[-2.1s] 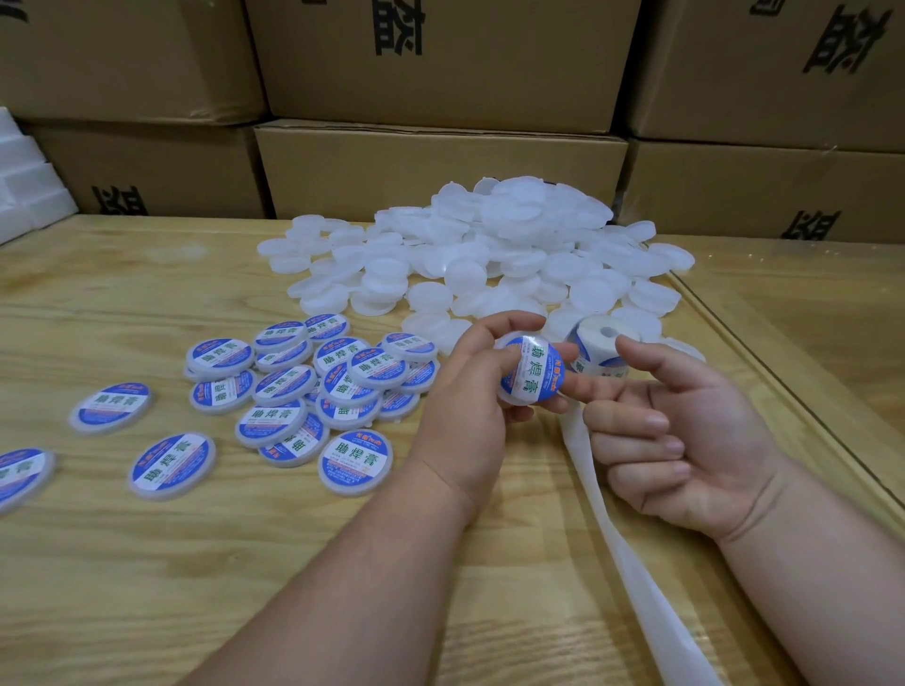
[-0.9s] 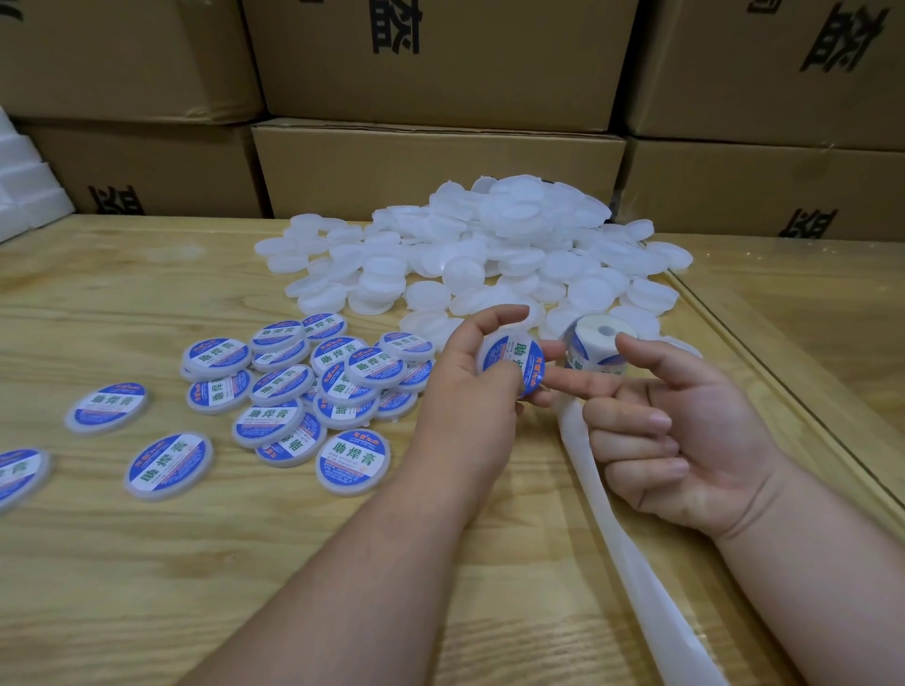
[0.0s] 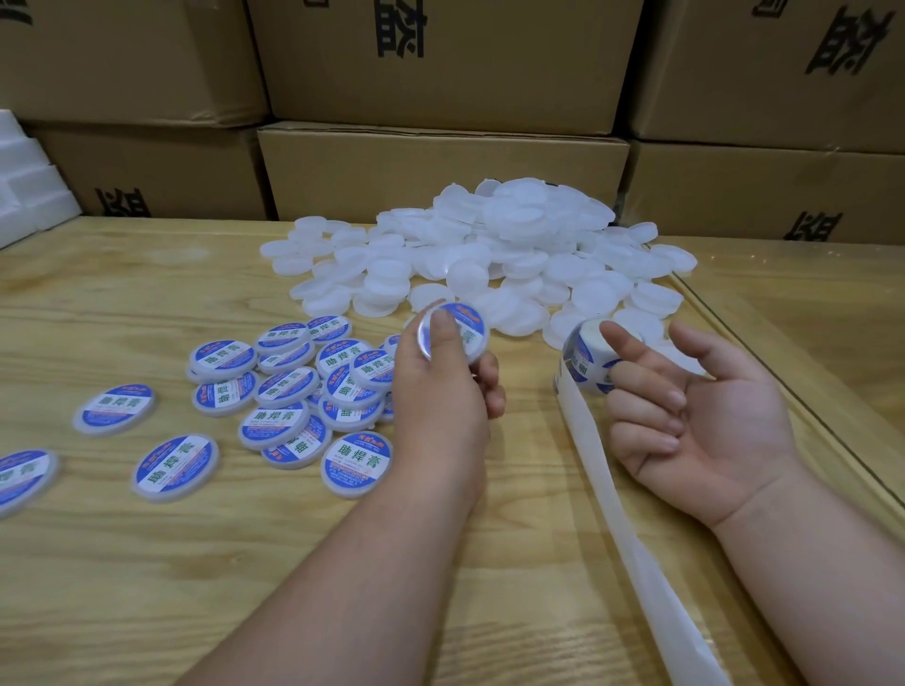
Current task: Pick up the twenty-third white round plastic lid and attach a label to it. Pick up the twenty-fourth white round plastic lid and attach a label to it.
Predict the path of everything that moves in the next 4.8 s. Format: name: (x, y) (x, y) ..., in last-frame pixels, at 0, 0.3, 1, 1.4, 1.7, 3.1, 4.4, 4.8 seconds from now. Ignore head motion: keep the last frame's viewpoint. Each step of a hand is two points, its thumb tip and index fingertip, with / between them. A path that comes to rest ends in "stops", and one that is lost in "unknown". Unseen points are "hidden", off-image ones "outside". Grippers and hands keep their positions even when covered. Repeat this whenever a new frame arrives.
white round plastic lid: (454, 332) (405, 341) (390, 338) stops
white round plastic lid: hidden hidden hidden hidden hidden (510, 365) (534, 356) (512, 366)
label roll with backing strip: (595, 354) (595, 354) (595, 354) (607, 362) (607, 359) (614, 355) (608, 348) (607, 348)
left hand: (437, 306)/(465, 302) (431, 337)/(352, 313) (516, 405)/(534, 352) (507, 370)/(503, 297) (423, 366)/(414, 344) (544, 407)/(569, 364) (545, 381)/(545, 356) (517, 369)/(513, 328)
right hand: (665, 326)/(606, 330) (663, 328)/(609, 332) (645, 346)/(619, 341) (605, 364)/(594, 375) (599, 367)/(583, 374) (572, 363)/(578, 393) (603, 401)/(590, 406) (595, 391)/(596, 408)

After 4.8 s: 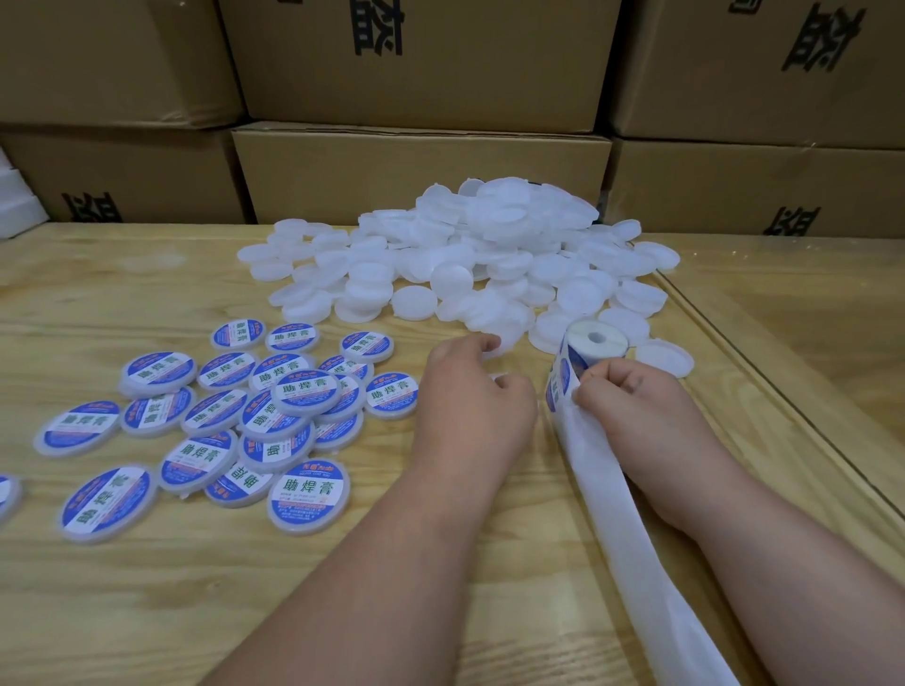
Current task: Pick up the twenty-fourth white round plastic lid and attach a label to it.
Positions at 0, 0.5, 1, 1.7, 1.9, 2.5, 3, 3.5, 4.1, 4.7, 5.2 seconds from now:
white round plastic lid: (498, 371) (496, 362) (526, 379) (486, 362) (469, 356) (489, 363) (476, 357) (486, 356) (499, 355) (509, 361) (513, 362)
round blue and white label: hidden hidden (560, 368) (518, 362) (510, 353) (543, 374) (539, 367) (550, 348) (555, 337) (515, 361) (516, 362)
left hand: (503, 374)/(498, 331) (511, 365)/(497, 378) (557, 379)/(557, 341) (491, 355)/(512, 342) (475, 350)/(497, 331) (511, 360)/(538, 353) (499, 352)/(526, 341) (497, 333)/(506, 315) (474, 313)/(511, 311) (494, 338)/(516, 318) (501, 349)/(519, 322)
right hand: (582, 396)/(583, 413) (568, 400)/(556, 398) (563, 399)/(545, 388) (588, 401)/(564, 374) (585, 398)/(564, 376) (556, 377)/(561, 371) (565, 388)/(556, 372) (570, 368)/(575, 366) (623, 339)/(567, 356) (611, 346)/(539, 367) (609, 347)/(538, 368)

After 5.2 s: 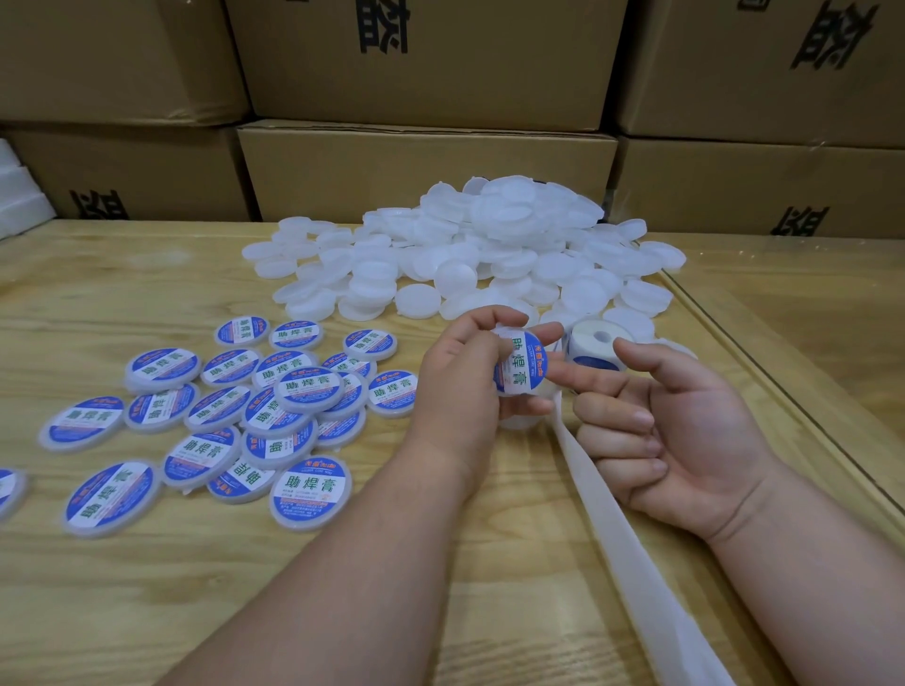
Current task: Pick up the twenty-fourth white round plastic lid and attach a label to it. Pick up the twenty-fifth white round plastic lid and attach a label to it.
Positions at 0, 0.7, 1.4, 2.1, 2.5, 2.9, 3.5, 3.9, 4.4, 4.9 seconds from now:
white round plastic lid: (516, 361) (497, 345) (422, 324) (379, 352) (355, 367) stops
white round plastic lid: hidden hidden (488, 383) (488, 383) (499, 379) (508, 376) (525, 363) (517, 361) (532, 368) (529, 367)
round blue and white label: (519, 361) (498, 345) (423, 324) hidden hidden hidden hidden hidden hidden hidden
left hand: (505, 348)/(522, 321) (540, 341)/(506, 300) (461, 349)/(397, 291) (400, 348)/(301, 319) (532, 389)/(529, 336) (538, 400)/(523, 352) (554, 381)/(525, 310) (556, 354)/(528, 361) (565, 366)/(559, 325) (567, 363)/(558, 332)
right hand: (613, 346)/(541, 367) (629, 336)/(541, 346) (642, 335)/(589, 338) (640, 334)/(589, 337) (628, 331)/(611, 359) (574, 356)/(576, 377) (559, 379)/(566, 381) (572, 397)/(559, 382) (589, 397)/(551, 376) (584, 396)/(551, 367)

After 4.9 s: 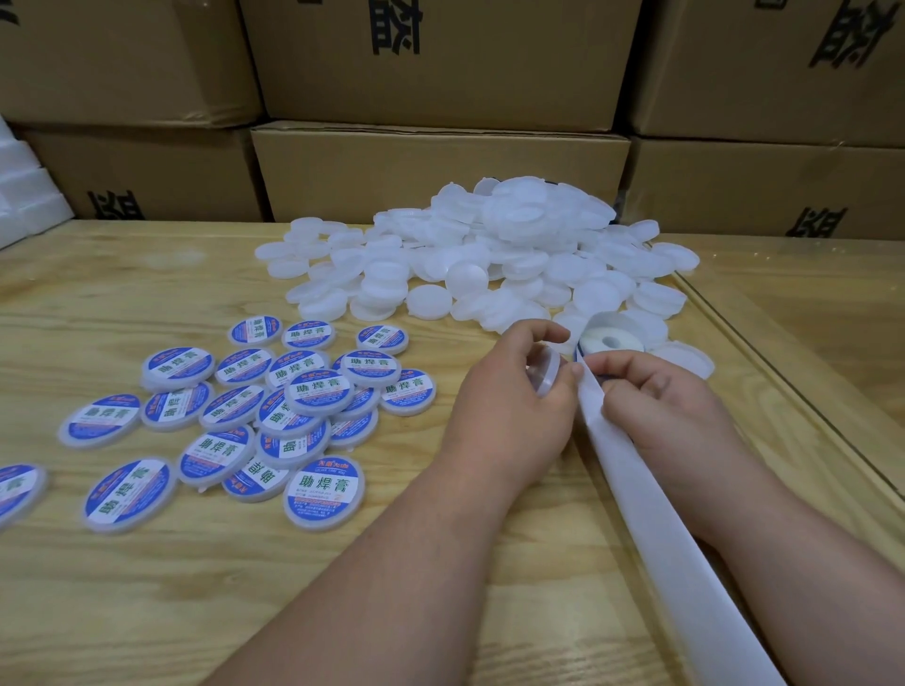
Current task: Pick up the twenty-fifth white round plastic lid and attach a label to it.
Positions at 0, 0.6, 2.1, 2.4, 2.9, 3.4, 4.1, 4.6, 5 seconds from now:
white round plastic lid: (544, 369) (495, 350) (510, 336) (519, 351) (539, 359) (539, 361) (525, 352) (501, 340) (466, 318)
round blue and white label: (577, 361) (527, 352) (610, 324) (565, 353) (544, 362) (542, 361) (528, 352) (503, 341) (466, 318)
left hand: (581, 365)/(572, 334) (502, 350)/(519, 328) (484, 306)/(511, 286) (487, 308)/(545, 314) (528, 342)/(560, 323) (533, 346)/(561, 325) (540, 374)/(550, 318) (473, 289)/(517, 301) (473, 300)/(493, 318)
right hand: (599, 399)/(566, 370) (619, 413)/(575, 362) (648, 340)/(645, 357) (638, 350)/(576, 359) (632, 351)/(554, 367) (631, 352)/(554, 374) (632, 352)/(545, 361) (635, 350)/(563, 349) (636, 348)/(567, 350)

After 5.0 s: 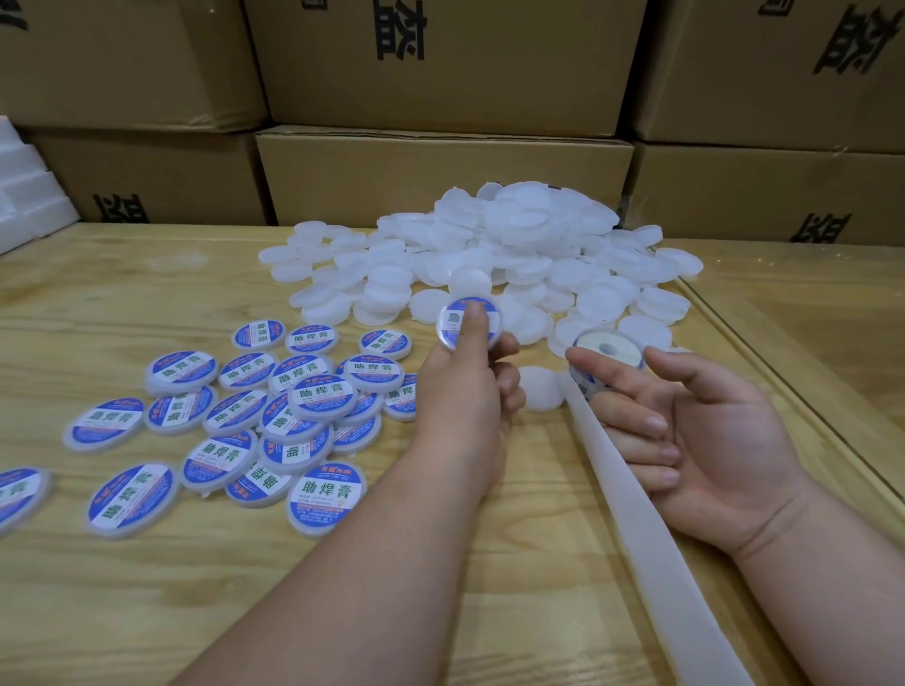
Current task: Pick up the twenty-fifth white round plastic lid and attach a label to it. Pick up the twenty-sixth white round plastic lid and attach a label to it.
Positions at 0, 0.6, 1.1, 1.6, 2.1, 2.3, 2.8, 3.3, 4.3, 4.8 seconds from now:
white round plastic lid: (470, 324) (381, 340) (388, 351) stops
white round plastic lid: (539, 388) (539, 388) (539, 388) (556, 394) (548, 394) (527, 380) hidden hidden (561, 409) (552, 393)
round blue and white label: (470, 324) (382, 340) hidden hidden hidden hidden hidden hidden hidden hidden
left hand: (476, 305)/(496, 324) (401, 306)/(439, 304) (469, 319)/(469, 299) (562, 404)/(553, 348) (567, 396)/(571, 350) (538, 382)/(558, 327) (515, 397)/(588, 349) (533, 388)/(580, 328) (588, 417)/(625, 371) (594, 395)/(606, 341)
right hand: (641, 356)/(571, 357) (646, 356)/(572, 355) (644, 354)/(572, 356) (630, 360)/(589, 353) (601, 364)/(605, 401) (600, 369)/(594, 393) (567, 382)/(572, 393) (581, 378)/(561, 385) (618, 376)/(582, 375) (593, 391)/(578, 394)

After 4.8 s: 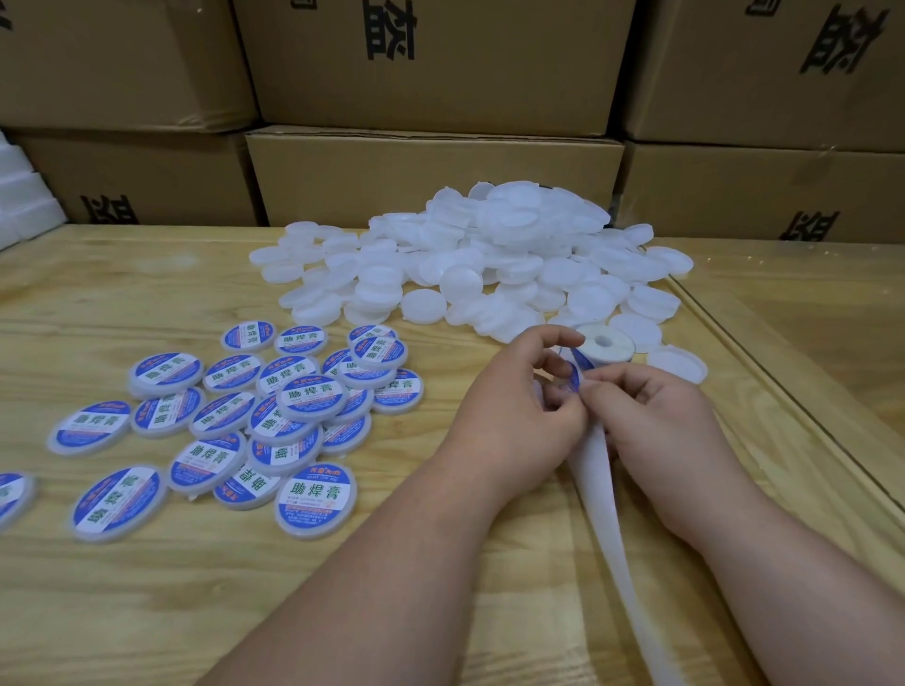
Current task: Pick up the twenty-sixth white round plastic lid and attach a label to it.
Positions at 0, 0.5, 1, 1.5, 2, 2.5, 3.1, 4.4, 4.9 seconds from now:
white round plastic lid: (540, 392) (533, 388) (534, 390) hidden hidden hidden hidden (547, 368) (549, 369)
round blue and white label: (577, 371) (574, 375) (578, 372) (542, 366) (565, 364) (570, 365) (598, 340) (550, 369) (551, 370)
left hand: (583, 393)/(594, 339) (577, 381)/(579, 338) (573, 378)/(582, 345) (516, 365)/(550, 339) (529, 362)/(566, 350) (540, 359)/(575, 359) (526, 408)/(574, 308) (533, 372)/(577, 337) (530, 352)/(573, 339)
right hand: (582, 389)/(567, 392) (573, 398)/(560, 388) (573, 400)/(560, 393) (600, 400)/(588, 373) (582, 375)/(588, 363) (591, 367)/(600, 373) (612, 366)/(622, 375) (576, 382)/(570, 407) (571, 384)/(559, 408)

